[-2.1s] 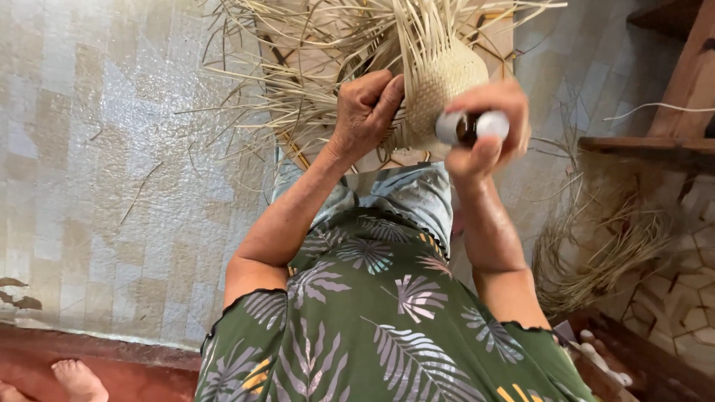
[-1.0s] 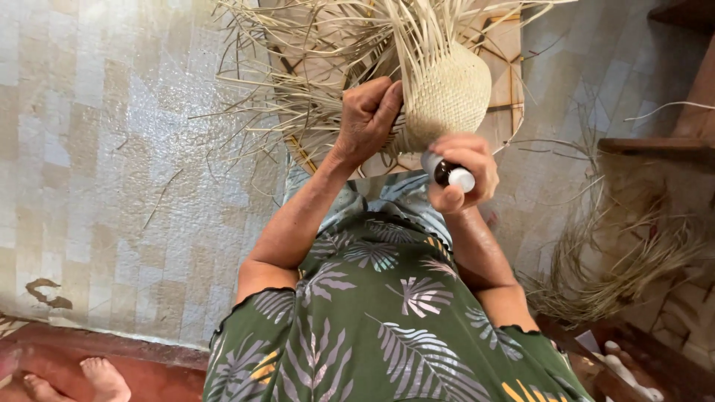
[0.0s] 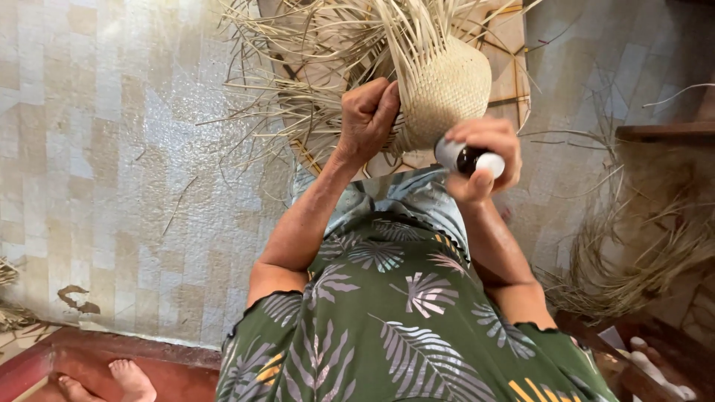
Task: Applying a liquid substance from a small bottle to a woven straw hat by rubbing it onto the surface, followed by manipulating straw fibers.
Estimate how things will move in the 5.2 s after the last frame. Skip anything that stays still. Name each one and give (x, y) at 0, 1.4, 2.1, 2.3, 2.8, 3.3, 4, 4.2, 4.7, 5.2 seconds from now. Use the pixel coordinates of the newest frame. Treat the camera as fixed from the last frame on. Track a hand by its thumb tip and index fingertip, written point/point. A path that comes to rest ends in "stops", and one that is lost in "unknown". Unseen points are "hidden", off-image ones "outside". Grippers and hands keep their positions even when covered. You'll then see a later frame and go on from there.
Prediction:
small brown bottle with white cap: (466, 159) (466, 97) (468, 53) (489, 137) (487, 85) (480, 47) (495, 74) (499, 103) (476, 160) (474, 123)
right hand: (484, 179)/(463, 141) (491, 95)/(454, 84) (508, 27)/(462, 33) (521, 136)/(490, 114) (530, 79)/(484, 68) (524, 19)/(473, 34) (539, 56)/(491, 55) (530, 84)/(495, 79) (498, 164)/(476, 141) (505, 126)/(473, 106)

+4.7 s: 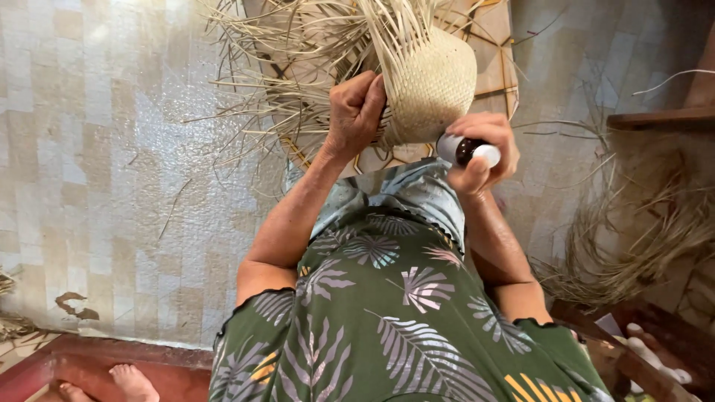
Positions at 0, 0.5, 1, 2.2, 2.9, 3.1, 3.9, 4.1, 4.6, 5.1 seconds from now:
small brown bottle with white cap: (465, 151) (460, 113) (444, 80) (439, 148) (442, 150) (433, 91) (454, 94) (456, 148) (473, 136) (465, 89)
right hand: (486, 154)/(465, 132) (490, 115)/(459, 97) (474, 82)/(441, 68) (454, 160)/(438, 129) (456, 166)/(440, 133) (453, 91)/(425, 80) (486, 98)/(448, 80) (464, 166)/(447, 127) (498, 142)/(473, 116) (498, 92)/(456, 78)

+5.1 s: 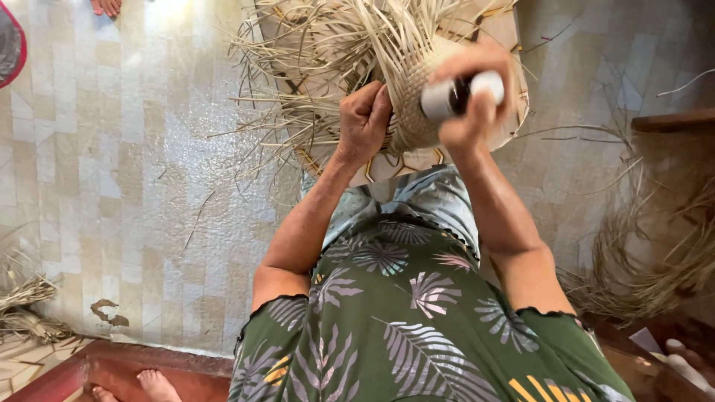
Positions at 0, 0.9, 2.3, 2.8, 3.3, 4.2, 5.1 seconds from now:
small brown bottle with white cap: (458, 95) (462, 98) (468, 42) (453, 31) (466, 38) (494, 95) (447, 51)
right hand: (488, 96)/(451, 85) (484, 87)/(454, 79) (506, 5)/(466, 24) outside/(444, 22) outside/(465, 14) (523, 64)/(488, 67) (479, 29)/(446, 32)

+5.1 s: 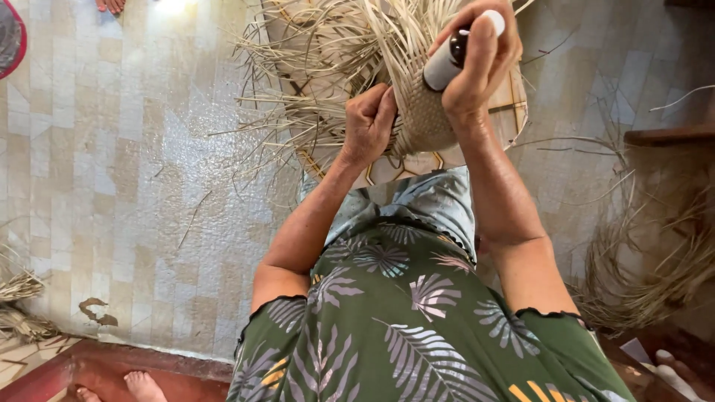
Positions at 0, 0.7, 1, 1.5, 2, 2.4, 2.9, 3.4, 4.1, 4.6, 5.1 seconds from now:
small brown bottle with white cap: (456, 54) (458, 107) (439, 147) (440, 166) (452, 164) (458, 55) (476, 149) (478, 149) (488, 114) (444, 82) (443, 82)
left hand: (394, 91)/(382, 117) (393, 92)/(380, 118) (389, 88)/(385, 121) (393, 90)/(380, 116) (393, 90)/(381, 116) (393, 91)/(381, 116) (367, 133)/(389, 70) (389, 75)/(383, 97) (350, 100)/(359, 81) (381, 76)/(371, 107) (378, 74)/(373, 103)
right hand: (489, 32)/(455, 35) (483, 104)/(454, 96) (441, 161)/(431, 127) (448, 182)/(435, 149) (467, 175)/(452, 144) (491, 17)/(459, 38) (479, 114)/(470, 107) (483, 100)/(478, 128) (464, 107)/(469, 97) (417, 84)/(429, 86) (414, 87)/(425, 83)

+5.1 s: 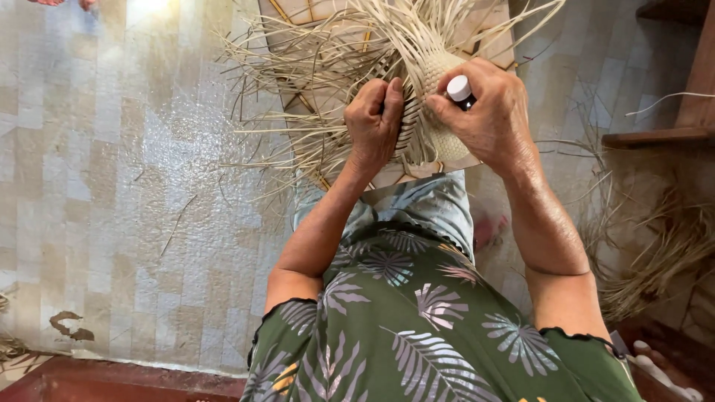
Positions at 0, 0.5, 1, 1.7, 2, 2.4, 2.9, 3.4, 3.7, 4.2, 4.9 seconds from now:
small brown bottle with white cap: (460, 93) (458, 101) (451, 97) (505, 119) (508, 140) (477, 127) (469, 158) (469, 163) (458, 104) (457, 88) (486, 80)
partly woven straw hat: (431, 98) (432, 97) (429, 96) (440, 98) (447, 97) (443, 94) (440, 96) (441, 93) stops
right hand: (430, 97)/(442, 93) (427, 107)/(442, 94) (429, 96)/(441, 96) (523, 79)/(512, 81) (534, 121)/(523, 116) (488, 137)/(474, 109) (471, 177)/(467, 139) (477, 186)/(471, 146) (477, 124)/(452, 91) (483, 93)/(456, 69) (505, 77)/(473, 63)

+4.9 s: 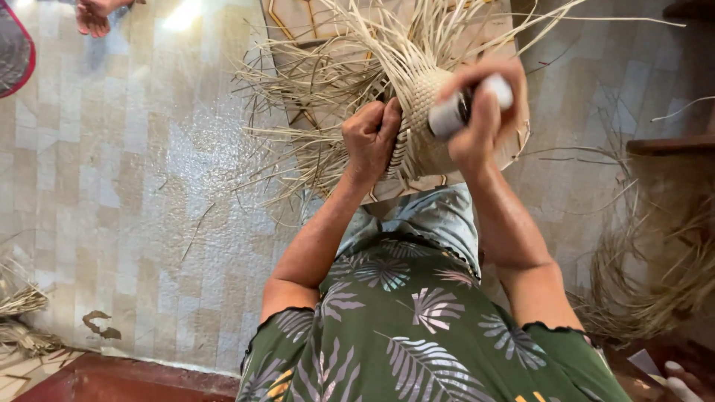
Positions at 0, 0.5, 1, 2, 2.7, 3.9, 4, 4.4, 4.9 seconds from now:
small brown bottle with white cap: (465, 106) (446, 78) (467, 103) (495, 132) (486, 114) (480, 90) (452, 59) (506, 102) (485, 98)
right hand: (480, 105)/(454, 89) (463, 55)/(449, 55) (474, 85)/(460, 84) (516, 106)/(496, 100) (499, 87)/(482, 87) (493, 51)/(479, 54) (468, 13)/(454, 29) (526, 66)/(505, 68) (498, 57)/(479, 64)

